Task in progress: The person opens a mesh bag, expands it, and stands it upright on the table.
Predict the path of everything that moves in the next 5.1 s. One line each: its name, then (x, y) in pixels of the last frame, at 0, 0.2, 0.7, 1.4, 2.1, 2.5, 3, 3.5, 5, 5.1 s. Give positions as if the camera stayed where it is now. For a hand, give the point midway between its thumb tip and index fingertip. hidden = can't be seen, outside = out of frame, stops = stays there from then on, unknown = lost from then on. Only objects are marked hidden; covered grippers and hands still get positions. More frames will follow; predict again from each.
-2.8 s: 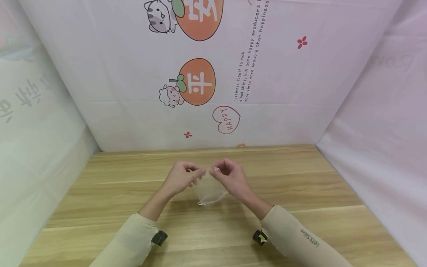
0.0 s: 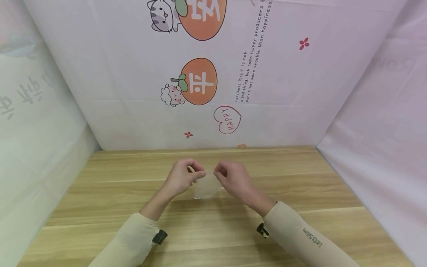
translucent white mesh drawstring bag: (207, 185) (208, 185) (212, 184) (210, 182) (210, 184) (209, 186) (208, 186) (202, 181) (204, 176) (205, 176)
left hand: (208, 174) (209, 174) (209, 171) (206, 168) (208, 171) (208, 172) (208, 169) (201, 166) (205, 170) (204, 171)
right hand: (219, 174) (220, 176) (221, 176) (220, 174) (214, 168) (210, 169) (212, 169) stops

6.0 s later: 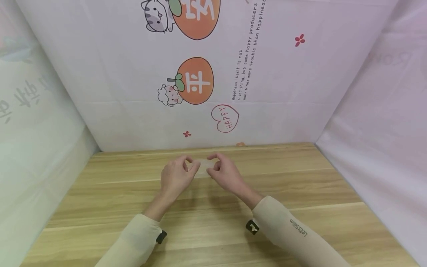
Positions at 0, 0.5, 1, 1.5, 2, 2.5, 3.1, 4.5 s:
translucent white mesh drawstring bag: (203, 168) (200, 168) (201, 169) (201, 165) (202, 166) (202, 166) (203, 166) (202, 159)
right hand: (211, 164) (209, 161) (211, 164) (214, 160) (215, 162) (214, 164) (213, 164) (218, 156)

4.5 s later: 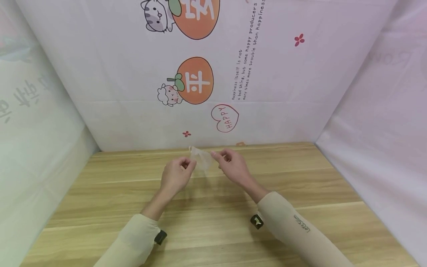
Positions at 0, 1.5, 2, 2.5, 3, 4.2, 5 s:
left hand: (198, 165) (204, 164) (204, 170) (204, 179) (181, 168) (195, 157) (202, 155)
right hand: (218, 156) (217, 152) (217, 150) (218, 152) (231, 158) (227, 160) (221, 159)

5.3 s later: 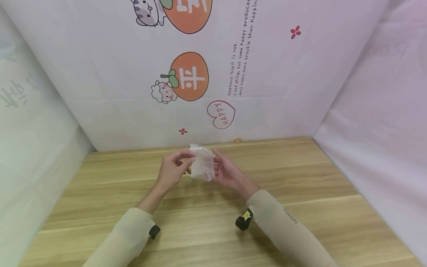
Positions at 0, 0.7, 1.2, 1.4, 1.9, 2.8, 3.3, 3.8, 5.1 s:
translucent white mesh drawstring bag: (202, 163) (205, 161) (209, 165) (209, 167) (207, 168) (207, 176) stops
left hand: (199, 158) (191, 157) (200, 154) (202, 156) (201, 156) (203, 167) stops
right hand: (213, 154) (216, 152) (220, 154) (219, 156) (218, 158) (219, 171) (219, 174) (222, 172) (220, 170)

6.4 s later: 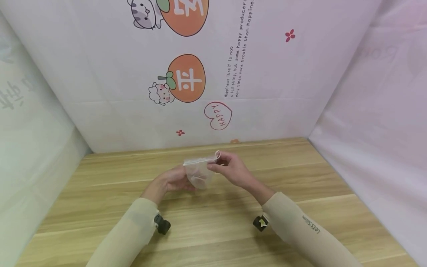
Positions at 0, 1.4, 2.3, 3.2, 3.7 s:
translucent white mesh drawstring bag: (199, 173) (204, 169) (203, 174) (204, 177) (206, 179)
left hand: (207, 169) (193, 150) (197, 166) (200, 169) (201, 175)
right hand: (213, 167) (217, 165) (216, 170) (218, 174) (219, 176)

